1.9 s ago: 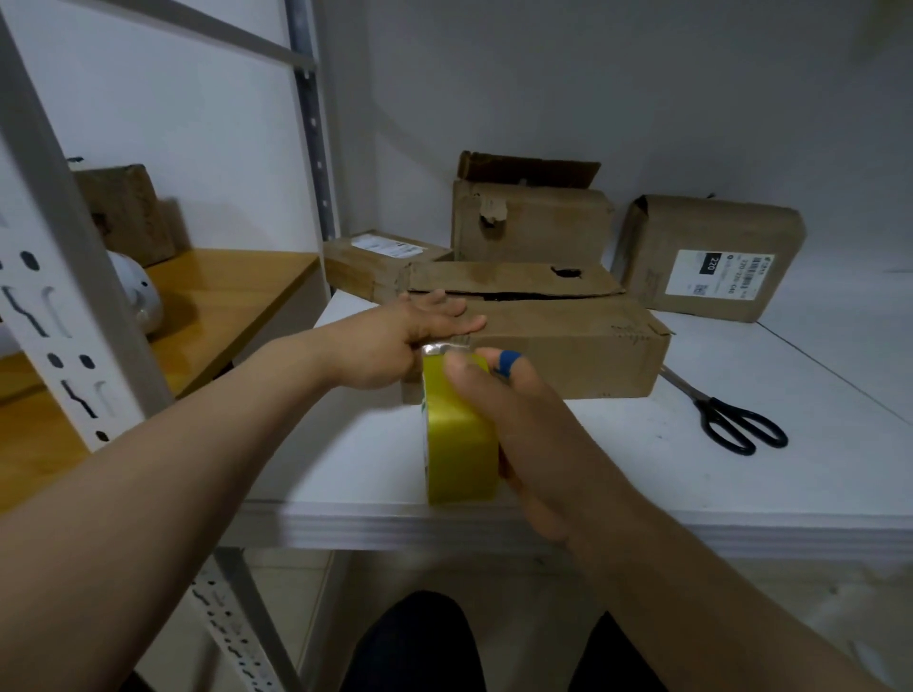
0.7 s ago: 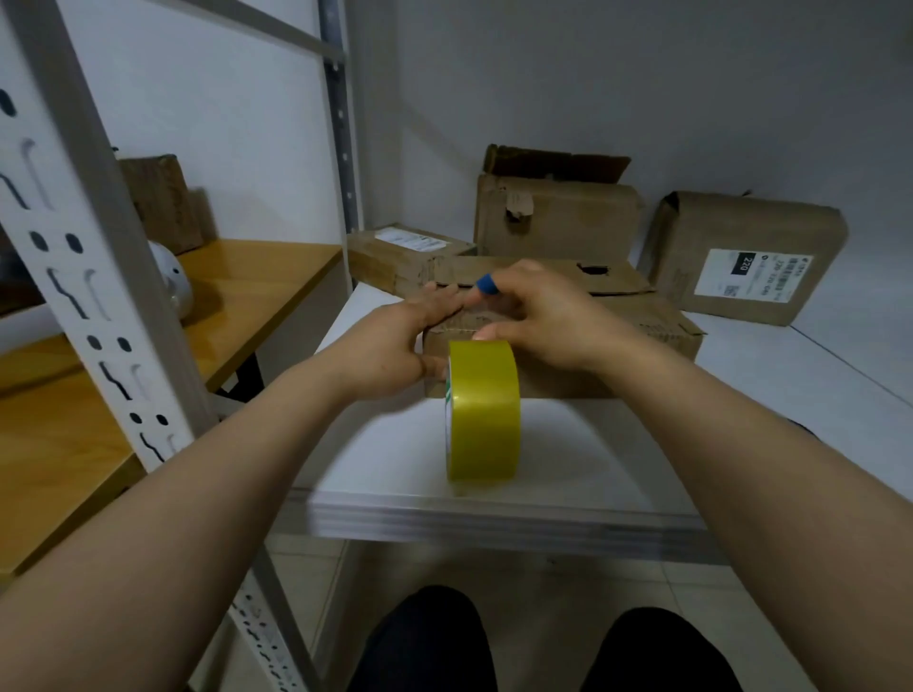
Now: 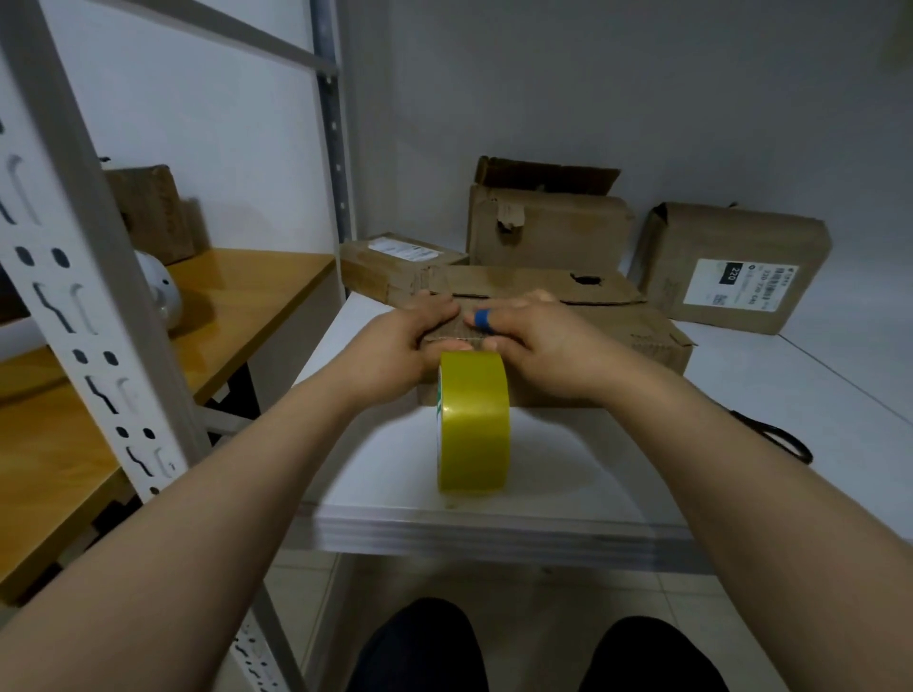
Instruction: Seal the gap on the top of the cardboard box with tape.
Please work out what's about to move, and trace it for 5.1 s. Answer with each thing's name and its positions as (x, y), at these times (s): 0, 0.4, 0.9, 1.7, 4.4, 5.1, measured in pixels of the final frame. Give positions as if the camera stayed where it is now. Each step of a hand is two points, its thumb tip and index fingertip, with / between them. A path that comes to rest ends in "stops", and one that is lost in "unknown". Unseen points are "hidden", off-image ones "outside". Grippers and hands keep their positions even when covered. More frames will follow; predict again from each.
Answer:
yellow tape roll: (472, 422) (472, 422) (472, 422) (472, 422) (457, 440) (454, 444)
black-handled scissors: (756, 429) (756, 429) (756, 429) (756, 429) (546, 363) (601, 388)
left hand: (464, 349)/(459, 304) (458, 349)/(455, 298) (455, 335)/(431, 271) (445, 326)/(435, 366) (484, 376)/(492, 399) (483, 385)/(495, 394)
right hand: (479, 341)/(470, 327) (480, 354)/(480, 310) (500, 337)/(503, 293) (516, 321)/(507, 308) (567, 385)/(542, 362) (623, 395)/(588, 413)

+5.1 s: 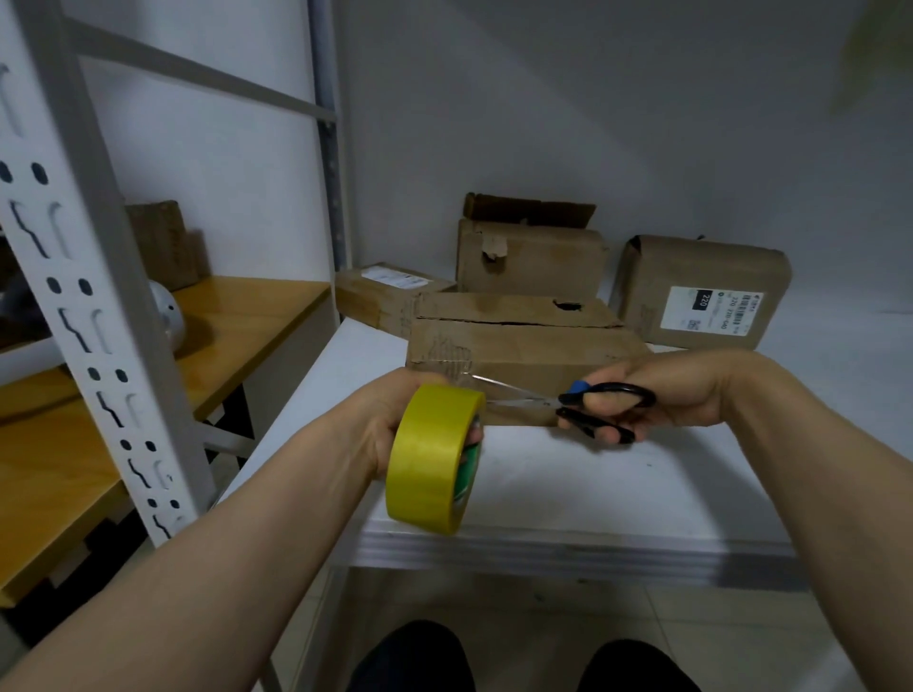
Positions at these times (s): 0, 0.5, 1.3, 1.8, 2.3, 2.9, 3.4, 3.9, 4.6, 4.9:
yellow tape roll: (435, 458) (435, 459) (428, 459) (420, 463) (409, 469) (415, 468) (417, 469) (399, 497) (462, 500) (483, 521)
black-handled scissors: (568, 404) (529, 396) (537, 402) (542, 402) (540, 417) (521, 410) (518, 413) (536, 445) (562, 458) (562, 474)
left hand: (463, 403)/(473, 411) (466, 402)/(480, 395) (460, 404)/(471, 419) (467, 408)/(469, 411) (463, 411)/(457, 415) (460, 406)/(458, 413) (462, 415)/(466, 422) (477, 430)/(475, 448) (542, 422)/(529, 433) (567, 442)/(554, 458)
right hand: (586, 410)/(562, 429) (539, 403)/(527, 420) (553, 410)/(530, 422) (549, 411)/(536, 418) (550, 429)/(524, 434) (530, 421)/(506, 427) (530, 423)/(510, 424) (549, 475)/(527, 455) (569, 511)/(582, 464) (564, 513)/(574, 479)

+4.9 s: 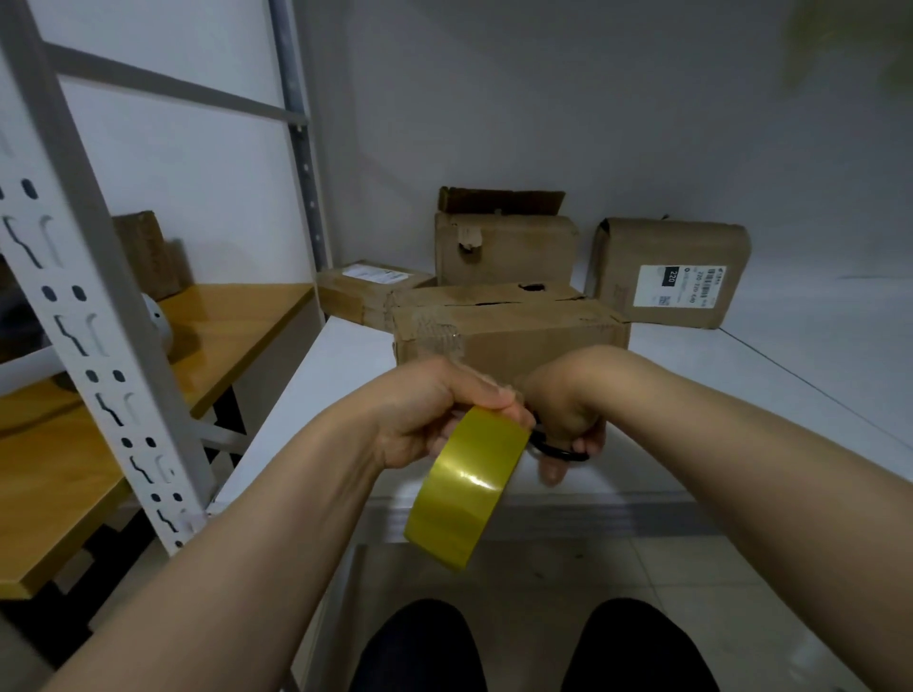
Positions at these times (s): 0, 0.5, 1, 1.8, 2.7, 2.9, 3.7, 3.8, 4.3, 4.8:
yellow tape roll: (468, 487) (476, 473) (487, 421) (494, 409) (572, 338) (549, 355) (601, 317) (600, 320) (671, 314) (684, 335)
black-handled scissors: (541, 442) (522, 444) stops
left hand: (536, 405)/(529, 425) (491, 385)/(503, 400) (506, 331)/(509, 330) (520, 390)/(443, 305) (463, 313)/(461, 279) (478, 374)/(470, 329) (442, 354)/(450, 322) (441, 355)/(447, 321) (575, 354)/(555, 275) (575, 371)/(525, 299)
right hand: (546, 479)/(555, 450) (498, 348)/(507, 377) (492, 338)/(484, 316) (480, 346)/(499, 361) (528, 348)/(554, 334) (536, 373)/(550, 356) (570, 326)/(595, 322) (572, 331)/(594, 325) (651, 341)/(683, 331) (658, 348)/(690, 345)

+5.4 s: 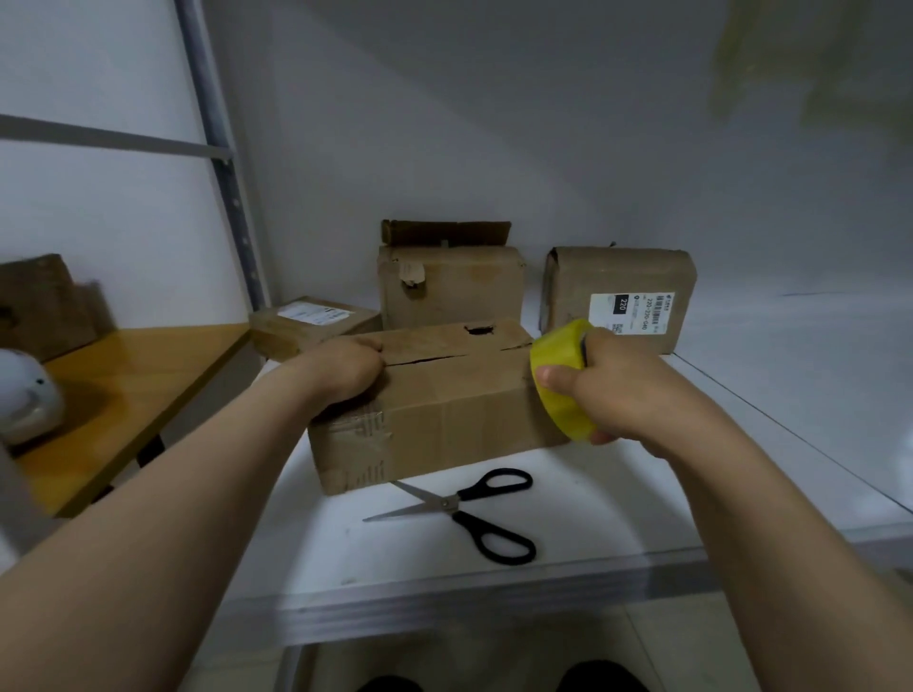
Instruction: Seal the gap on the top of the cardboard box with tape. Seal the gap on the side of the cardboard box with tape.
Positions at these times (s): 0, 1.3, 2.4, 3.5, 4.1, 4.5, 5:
yellow tape roll: (568, 380) (624, 455) stops
long cardboard box with top seam: (439, 402) (374, 417) (395, 459) (439, 440) (472, 437) (475, 436) (451, 445)
black-handled scissors: (459, 508) (520, 491) (560, 434) stops
left hand: (381, 354)/(390, 361) (337, 387)/(285, 362) (256, 370)/(287, 347) (365, 404)/(334, 370) (427, 461)/(397, 415) (434, 463)/(406, 408) (409, 385)/(392, 388)
right hand: (540, 363)/(567, 363) (540, 498)/(538, 489) (465, 449)/(458, 356) (563, 325)/(563, 332) (461, 373)/(468, 387) (452, 380)/(460, 395) (426, 364)/(420, 358)

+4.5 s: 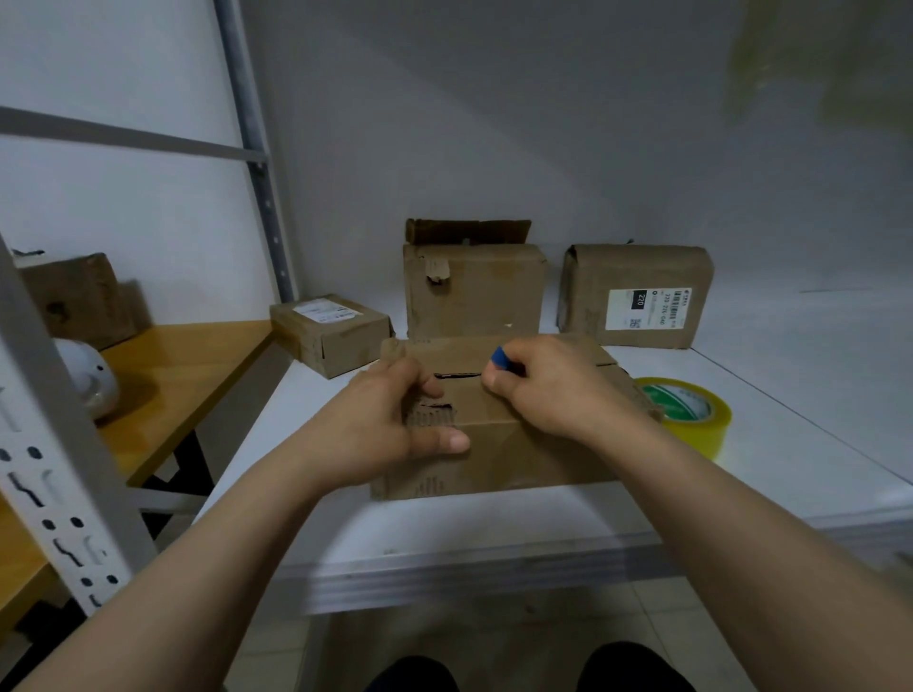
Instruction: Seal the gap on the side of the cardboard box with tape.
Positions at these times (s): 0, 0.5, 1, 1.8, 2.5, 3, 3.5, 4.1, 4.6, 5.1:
yellow tape roll: (679, 417) (679, 417) (679, 417) (678, 431) (601, 262) (458, 324) (480, 356) (542, 376) (523, 420) (467, 469)
long cardboard box with top seam: (511, 414) (490, 423) (492, 426) (507, 406) (502, 395) stops
left hand: (471, 440)/(442, 392) (446, 369)/(427, 373) (431, 394)/(450, 385) (457, 456)/(463, 364) (518, 354)/(491, 240) (442, 292)/(471, 260) (476, 294)/(481, 279) (451, 264)/(467, 274) (447, 381)/(459, 341) (400, 438)/(404, 419)
right hand: (484, 366)/(491, 381) (462, 349)/(455, 345) (461, 336)/(460, 342) (645, 360)/(636, 359) (615, 308)/(586, 273) (558, 355)/(493, 318) (560, 373)/(498, 340) (561, 349)/(533, 358) (525, 388)/(507, 409) (460, 446)/(459, 460)

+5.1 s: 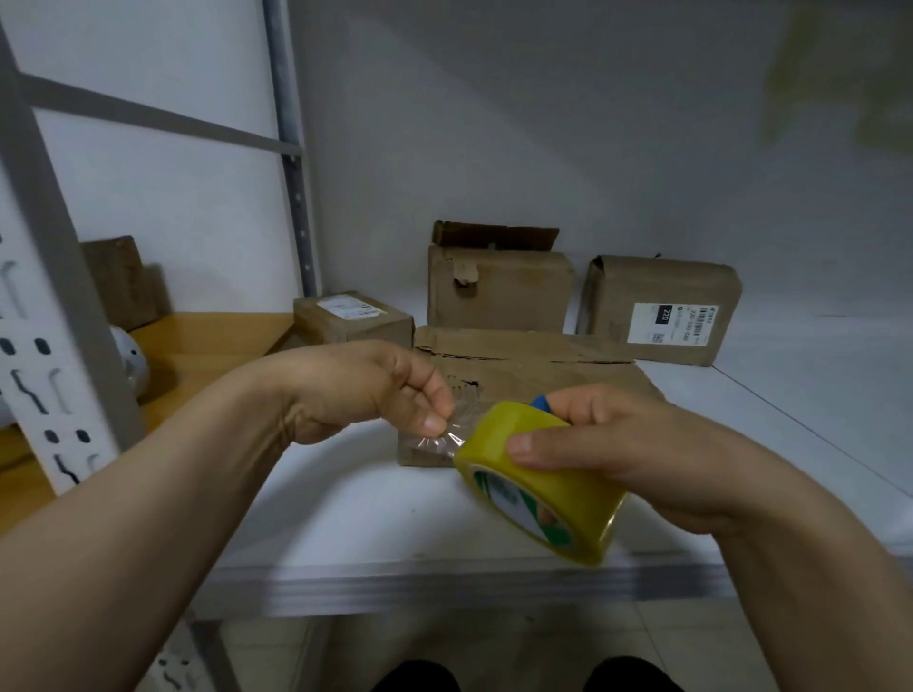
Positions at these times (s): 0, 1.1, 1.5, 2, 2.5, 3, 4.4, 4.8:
yellow tape roll: (541, 481) (471, 510) (470, 511) (473, 519) (468, 516) (469, 523) (466, 518) (463, 497)
left hand: (441, 442)/(447, 423) (471, 355)/(480, 357) (468, 358)/(477, 358) (472, 369)/(482, 348) (481, 373)/(476, 368) (460, 377)/(473, 366) (470, 418)/(503, 393) (472, 417)/(475, 342)
right hand: (517, 455)/(508, 469) (459, 454)/(426, 458) (457, 462)/(431, 471) (455, 468)/(430, 480) (434, 476)/(427, 478) (445, 480)/(427, 474) (454, 472)/(427, 476) (474, 424)/(484, 456)

